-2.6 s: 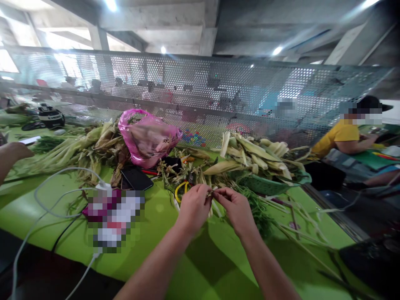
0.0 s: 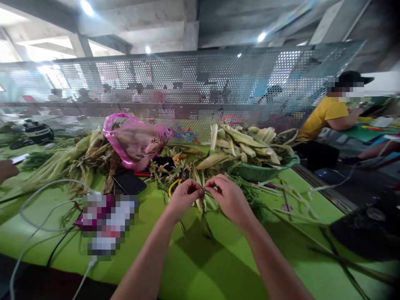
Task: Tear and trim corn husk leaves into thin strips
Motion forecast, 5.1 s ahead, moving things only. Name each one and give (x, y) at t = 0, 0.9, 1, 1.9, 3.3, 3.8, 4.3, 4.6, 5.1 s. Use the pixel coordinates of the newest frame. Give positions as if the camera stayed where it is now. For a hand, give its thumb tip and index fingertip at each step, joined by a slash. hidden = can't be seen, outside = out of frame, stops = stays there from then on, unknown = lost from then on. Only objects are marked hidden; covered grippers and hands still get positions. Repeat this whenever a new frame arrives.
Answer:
left hand: (207, 189)/(200, 191) (201, 187)/(196, 188) (200, 187)/(195, 188) (194, 192)/(200, 188) (196, 191)/(202, 187) (193, 192)/(202, 187) (196, 190)/(202, 188) stops

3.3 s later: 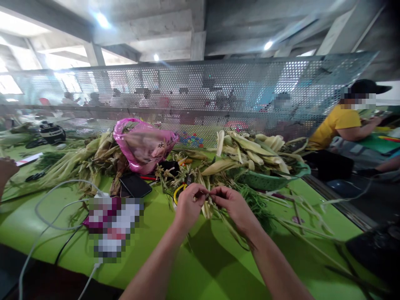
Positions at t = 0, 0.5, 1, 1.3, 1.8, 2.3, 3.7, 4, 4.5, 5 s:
small bundle of pale corn husk strips: (210, 201) (208, 201) (209, 200) (209, 200) (209, 203) (210, 200) (203, 196) stops
left hand: (202, 197)/(208, 194) (199, 198)/(209, 194) (202, 197)/(208, 194) (202, 196)/(208, 194) (204, 194)/(204, 192) (202, 189)/(197, 192) (198, 185)/(194, 188) (198, 184)/(194, 187) (203, 189)/(198, 190) (202, 192)/(198, 190)
right hand: (210, 196)/(211, 196) (208, 195)/(210, 196) (209, 194)/(209, 194) (209, 195)/(209, 194) (215, 196)/(216, 196) (218, 195)/(219, 195) (205, 198)/(208, 187) (205, 198)/(207, 197) (208, 196)/(206, 189) (209, 196)/(207, 194)

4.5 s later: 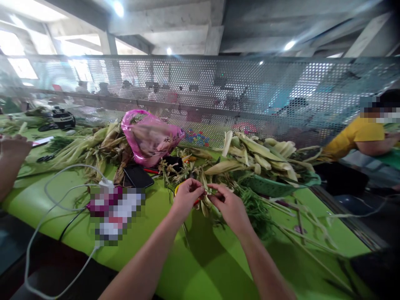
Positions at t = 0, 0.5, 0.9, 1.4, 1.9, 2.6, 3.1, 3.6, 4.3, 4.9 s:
left hand: (205, 187)/(201, 188) (204, 190)/(200, 188) (204, 192)/(200, 190) (201, 198)/(206, 194) (205, 197)/(208, 195) (205, 189)/(202, 191) (205, 193)/(204, 192) (205, 199)/(201, 190) (201, 196)/(207, 193) (200, 196)/(206, 186)
right hand: (210, 195)/(208, 188) (211, 194)/(209, 193) (210, 195)/(209, 196) (208, 193)/(210, 196) (211, 191)/(212, 193) (214, 192)/(213, 184) (209, 194)/(207, 194) stops

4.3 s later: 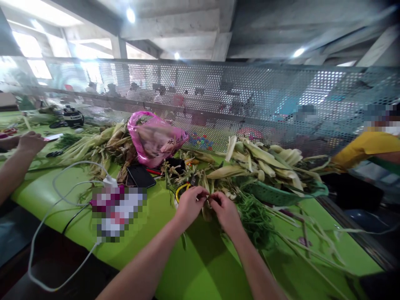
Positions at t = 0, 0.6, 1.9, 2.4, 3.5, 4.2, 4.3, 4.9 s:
left hand: (203, 199)/(209, 197) (202, 199)/(208, 190) (203, 199)/(207, 198) (204, 200)/(206, 200) (201, 188)/(197, 192) (198, 184)/(194, 188) (199, 184)/(194, 188) (210, 194)/(205, 194)

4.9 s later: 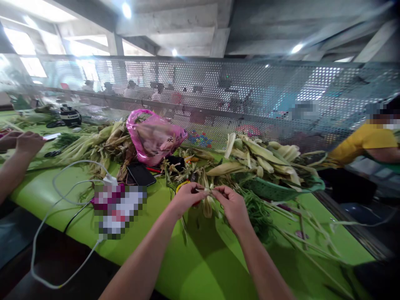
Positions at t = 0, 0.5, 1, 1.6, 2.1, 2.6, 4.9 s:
small bundle of pale corn husk strips: (209, 196) (211, 197) (211, 199) (214, 201) (210, 198) (208, 198) (199, 211)
left hand: (210, 191)/(205, 191) (210, 191)/(204, 191) (209, 195)/(206, 195) (214, 195)/(209, 195) (205, 193)/(205, 192) (205, 196)/(206, 198) (206, 209)/(208, 211)
right hand: (212, 191)/(212, 192) (210, 190)/(211, 193) (211, 192)/(212, 193) (214, 190)/(214, 192) (212, 193)/(211, 187) (211, 194)/(209, 193) (197, 189)/(200, 182)

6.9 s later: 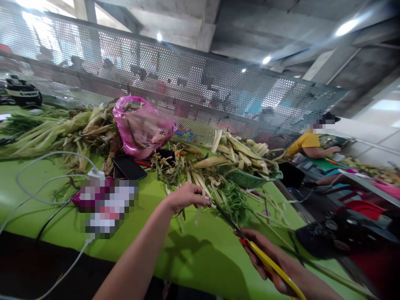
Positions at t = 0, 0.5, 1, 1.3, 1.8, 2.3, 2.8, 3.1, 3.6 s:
yellow-handled scissors: (248, 243) (247, 244) (248, 244) (247, 244) (245, 241) (244, 242) (243, 244) (244, 235) (224, 187)
left hand: (211, 204)/(209, 203) (210, 206)/(208, 205) (211, 207)/(207, 205) (211, 206)/(209, 205) (210, 201)/(209, 201) (210, 201)/(209, 201) (210, 202)/(209, 201) (209, 196)/(207, 197) (210, 191)/(206, 190)
right hand: (269, 278)/(240, 232) (251, 258)/(235, 233) (247, 254)/(235, 233) (246, 251)/(235, 234) (245, 248)/(233, 230) unknown

